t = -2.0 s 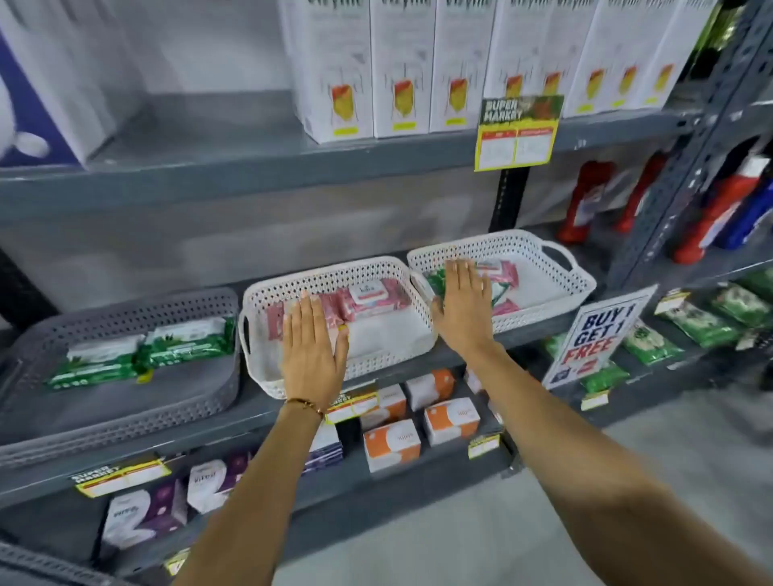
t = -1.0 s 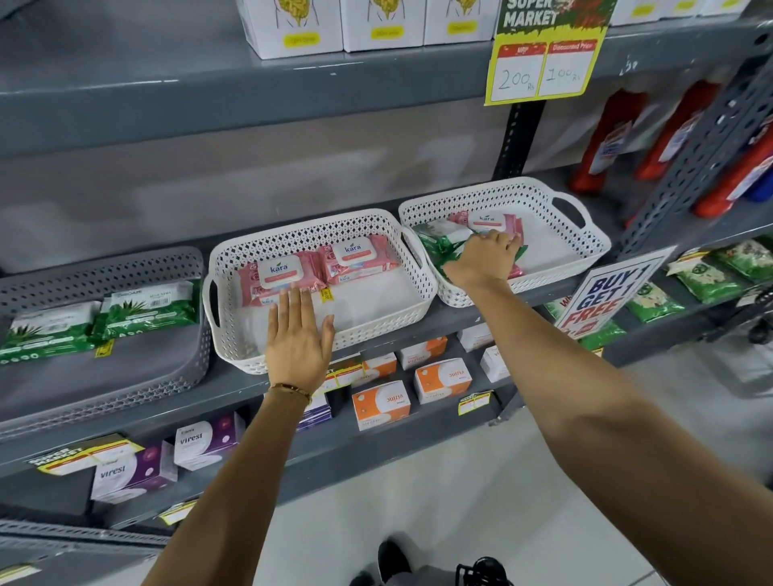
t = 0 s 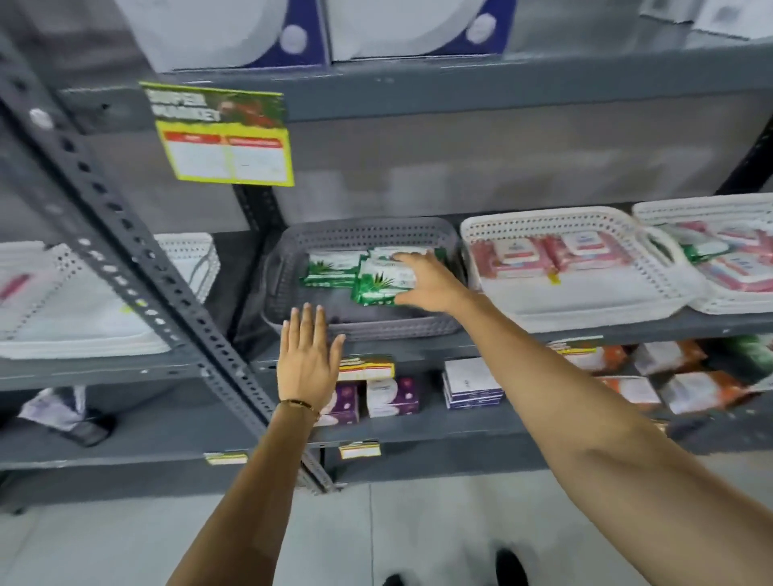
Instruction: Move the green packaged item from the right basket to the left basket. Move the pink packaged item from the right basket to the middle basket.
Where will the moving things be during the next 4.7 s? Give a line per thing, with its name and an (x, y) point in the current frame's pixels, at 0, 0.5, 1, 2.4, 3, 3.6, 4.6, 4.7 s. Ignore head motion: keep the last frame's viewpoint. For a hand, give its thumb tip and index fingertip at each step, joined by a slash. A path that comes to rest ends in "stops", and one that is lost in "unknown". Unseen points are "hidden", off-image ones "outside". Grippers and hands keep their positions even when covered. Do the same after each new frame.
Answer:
green wet wipes pack: (389, 282) (336, 301) stops
green wet wipes pack: (693, 243) (693, 243) (693, 243) (684, 239) (680, 194) (415, 285) (422, 296) (422, 296)
left hand: (342, 331)/(315, 310) (328, 335)/(308, 311) (435, 327)/(407, 314) (545, 310)/(495, 298) (518, 310)/(472, 293) (405, 331)/(374, 304) (632, 311)/(575, 292) (629, 309)/(574, 291)
right hand: (393, 302)/(395, 258) (341, 315)/(332, 279) (466, 251)/(463, 230) (681, 257)/(688, 244) (679, 219)/(692, 198) (438, 293)/(423, 275) (710, 257)/(713, 242) (721, 264)/(746, 247)

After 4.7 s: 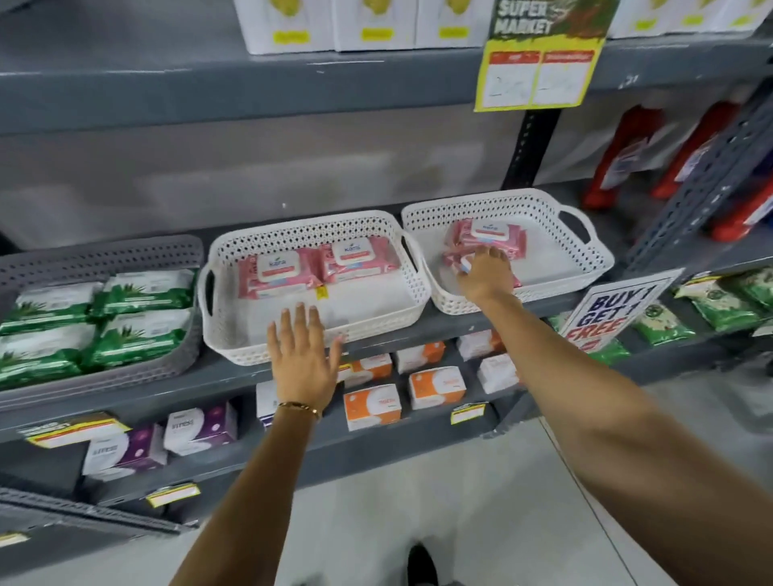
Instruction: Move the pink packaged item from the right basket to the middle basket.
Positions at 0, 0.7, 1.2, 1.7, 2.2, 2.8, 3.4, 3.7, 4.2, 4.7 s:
pink Kara wipes pack: (483, 267) (464, 245) (298, 291) (286, 305) (284, 307) (284, 307) (284, 307) (284, 307) (284, 307) (290, 305)
pink Kara wipes pack: (488, 237) (488, 237) (488, 237) (488, 237) (488, 237) (487, 235) (464, 215) (379, 237) (361, 288) (365, 290)
left hand: (341, 330)/(311, 312) (336, 331)/(309, 315) (268, 353)/(243, 335) (278, 351)/(250, 325) (415, 316)/(384, 296) (428, 294)/(390, 288) (414, 307)/(379, 283) (354, 324)/(324, 299) (321, 320)/(299, 297) (293, 310)/(287, 284)
right hand: (458, 267)/(482, 248) (463, 246)/(487, 231) (304, 308)/(294, 262) (307, 301)/(293, 265) (462, 249)/(461, 228) (488, 255)/(485, 224) (479, 228)/(472, 205) (405, 243)/(388, 220) (375, 297)/(362, 272) (374, 283)/(377, 266)

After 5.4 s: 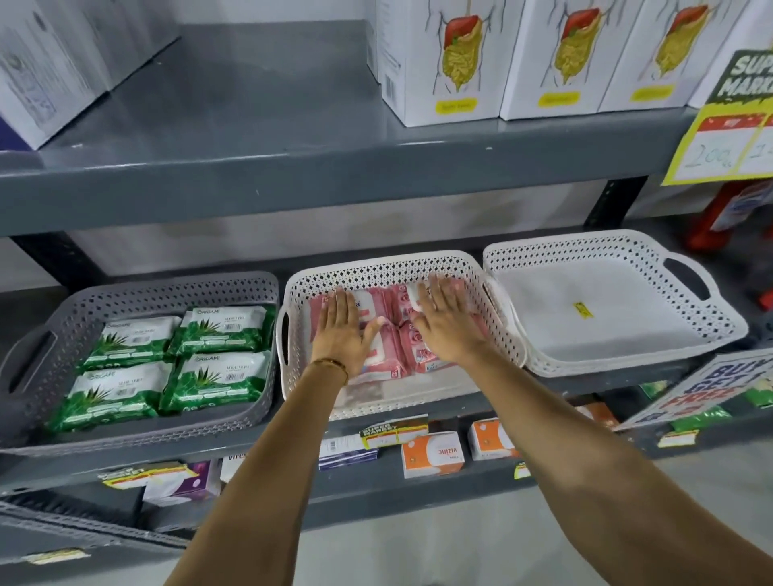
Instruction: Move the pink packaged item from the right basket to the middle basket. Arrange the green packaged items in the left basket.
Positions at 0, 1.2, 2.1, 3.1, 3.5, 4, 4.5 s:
green wet wipes pack: (114, 395) (114, 395) (114, 395) (137, 390) stops
left hand: (379, 317)/(347, 288) (229, 314)/(209, 287) (145, 355)/(149, 327) (131, 419)/(144, 358) (126, 415)/(135, 359) (125, 392)/(122, 340) (160, 355)/(143, 320)
right hand: (413, 312)/(420, 277) (294, 298)/(305, 271) (180, 347)/(193, 329) (199, 407)/(203, 349) (212, 398)/(193, 353) (179, 379)/(188, 331) (185, 347)/(213, 311)

